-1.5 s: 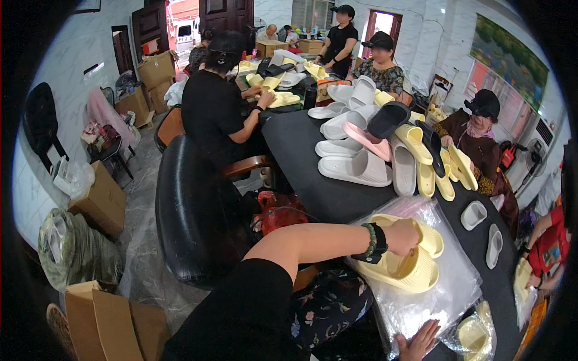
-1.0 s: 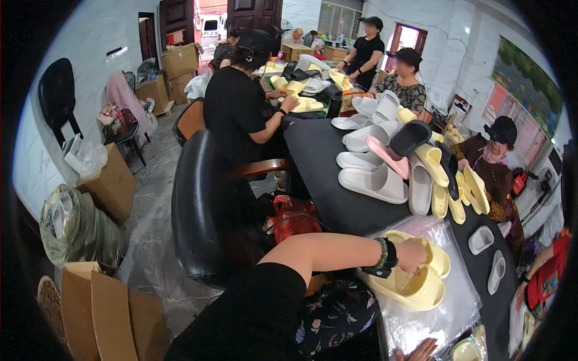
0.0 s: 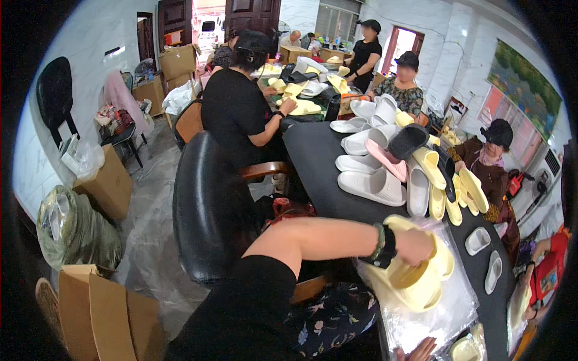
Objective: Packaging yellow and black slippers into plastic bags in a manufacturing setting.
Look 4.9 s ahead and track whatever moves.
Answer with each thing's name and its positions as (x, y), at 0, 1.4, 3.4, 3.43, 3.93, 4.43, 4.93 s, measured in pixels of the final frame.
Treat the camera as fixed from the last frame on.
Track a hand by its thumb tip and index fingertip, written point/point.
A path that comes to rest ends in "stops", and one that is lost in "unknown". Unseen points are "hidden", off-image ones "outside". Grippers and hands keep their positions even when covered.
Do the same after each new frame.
pair of yellow slippers: (411, 264) (418, 166) stops
left hand: (416, 264)/(416, 256) (357, 245)/(438, 258) (374, 246)/(466, 276) (376, 246)/(467, 276) (413, 257)/(459, 311) (406, 253)/(459, 302) (424, 280)/(459, 281)

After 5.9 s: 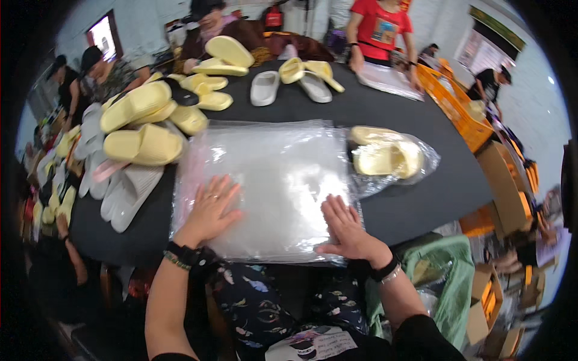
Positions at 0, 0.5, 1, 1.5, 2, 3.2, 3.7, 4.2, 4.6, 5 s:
pair of yellow slippers: (386, 153) (389, 155) (406, 135) (370, 123) (268, 184) (277, 180) (275, 187) stops
clear plastic bag: (390, 160) (391, 161) (405, 124) (368, 96) (274, 205) (270, 194) (266, 178) (258, 186) stops
right hand: (319, 250)/(326, 206) (377, 187)/(376, 160) (441, 110)/(438, 106) (424, 66)/(418, 56) (315, 259)/(295, 233) (383, 133)/(379, 138) (334, 139)/(337, 139) (327, 181)/(340, 148) (322, 212)/(342, 160) (318, 221)/(334, 177)

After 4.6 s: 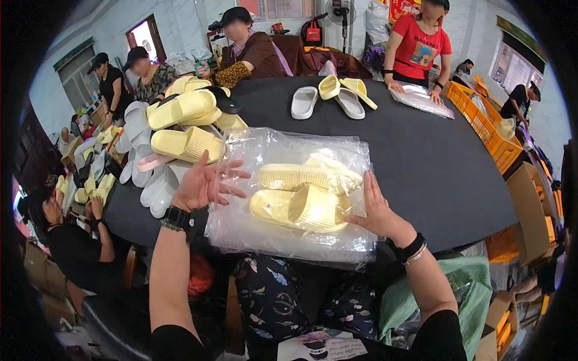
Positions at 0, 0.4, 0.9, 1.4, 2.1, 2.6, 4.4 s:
pair of yellow slippers: (305, 193) (305, 193) (308, 195) (309, 195) (311, 193) (286, 194) (210, 191)
clear plastic bag: (291, 191) (291, 191) (297, 195) (297, 196) (298, 196) (295, 193) (307, 190)
left hand: (211, 154)/(241, 164) (262, 181)/(273, 156) (279, 184)/(295, 166) (293, 195)/(304, 173) (302, 187)/(311, 168) (274, 190)/(279, 171) (206, 196)/(198, 182)
right hand: (345, 220)/(367, 173) (342, 229)/(361, 190) (340, 237)/(358, 194) (340, 239)/(359, 195) (338, 241)/(356, 196) (347, 205)/(358, 182) (366, 146)/(366, 150)

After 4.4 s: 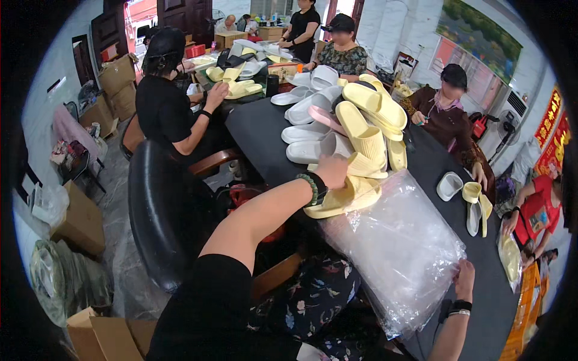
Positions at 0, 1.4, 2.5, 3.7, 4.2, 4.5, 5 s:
pair of yellow slippers: (350, 184) (363, 187) stops
left hand: (344, 184)/(347, 169) (397, 327)/(423, 305) (380, 327)/(409, 316) (379, 197)/(371, 204) (409, 179)/(406, 182) (397, 182)/(387, 188) (351, 222)/(362, 202)
right hand: (462, 259)/(459, 261) (463, 249)/(475, 243) (412, 289)/(432, 275) (393, 309)/(425, 289) unknown

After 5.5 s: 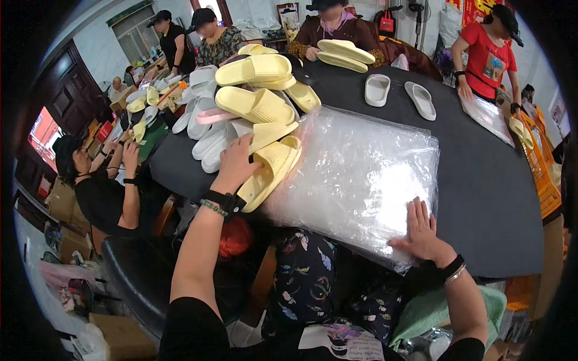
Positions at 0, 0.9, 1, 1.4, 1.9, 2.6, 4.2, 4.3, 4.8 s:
pair of yellow slippers: (269, 158) (340, 124) (356, 153) (361, 169) (354, 151) (338, 157) (201, 103) (176, 114) (167, 140)
left hand: (256, 164)/(252, 136) (327, 121)/(339, 100) (353, 151)/(355, 138) (360, 175)/(361, 156) (358, 144)/(358, 137) (344, 144)/(345, 140) (194, 103)/(187, 95) (190, 113)/(183, 104) (219, 117)/(209, 111)

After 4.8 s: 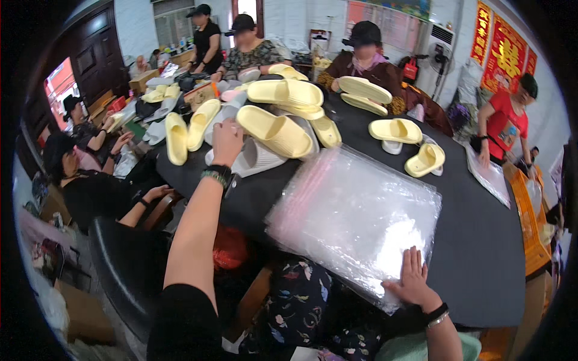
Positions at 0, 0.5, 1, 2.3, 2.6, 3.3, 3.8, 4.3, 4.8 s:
left hand: (253, 130)/(245, 122) (297, 203)/(289, 198) (369, 268)/(378, 236) (400, 208)/(405, 209) (404, 215)/(408, 213) (405, 227)/(409, 216) (406, 231)/(412, 220) (407, 236)/(413, 224) (407, 240)/(413, 227)
right hand: (386, 285)/(414, 254) (385, 287)/(411, 254) (377, 295)/(406, 263) (445, 315)/(467, 298) (470, 360)/(476, 354) (436, 285)/(439, 273) (412, 237)/(411, 233) (409, 239)/(407, 237) (405, 240)/(404, 242)

